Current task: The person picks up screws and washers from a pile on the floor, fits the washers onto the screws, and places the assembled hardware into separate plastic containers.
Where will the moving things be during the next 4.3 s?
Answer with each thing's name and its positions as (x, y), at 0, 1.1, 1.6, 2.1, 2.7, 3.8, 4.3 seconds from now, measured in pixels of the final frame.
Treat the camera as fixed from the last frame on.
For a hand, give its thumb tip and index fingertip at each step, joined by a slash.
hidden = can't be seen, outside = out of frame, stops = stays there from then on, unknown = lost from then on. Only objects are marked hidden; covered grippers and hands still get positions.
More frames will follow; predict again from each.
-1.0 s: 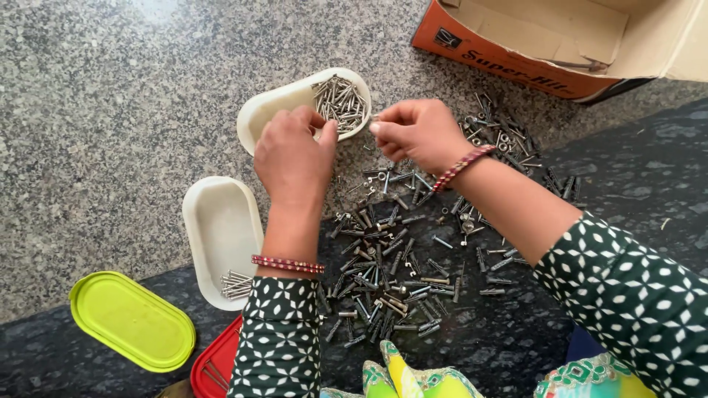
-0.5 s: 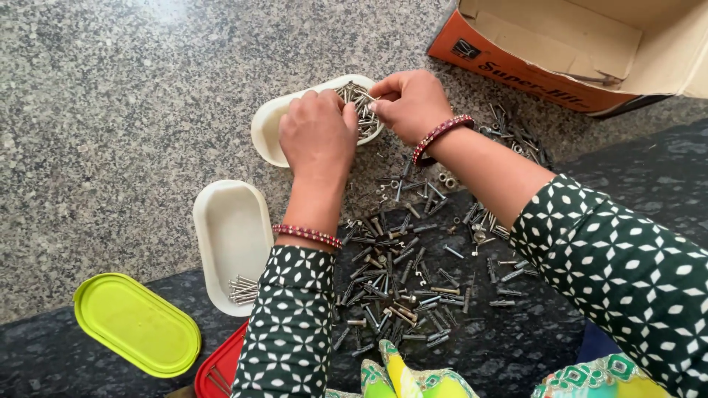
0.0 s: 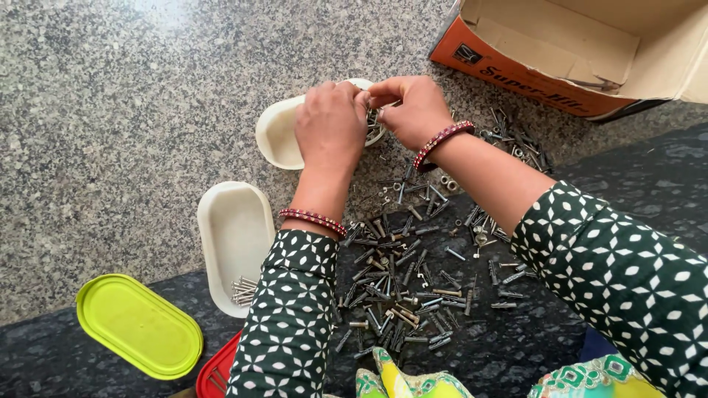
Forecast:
left hand: (364, 92)/(353, 99) (436, 191)/(438, 177) (448, 175)/(448, 160) (447, 149)/(441, 148) (466, 148)/(454, 152) (430, 124)/(435, 123) (447, 141)/(445, 140)
right hand: (382, 116)/(370, 96) (460, 156)/(457, 144) (486, 131)/(476, 131) (485, 133)/(476, 134) (471, 137)/(466, 137) (478, 127)/(469, 131) (483, 125)/(470, 128)

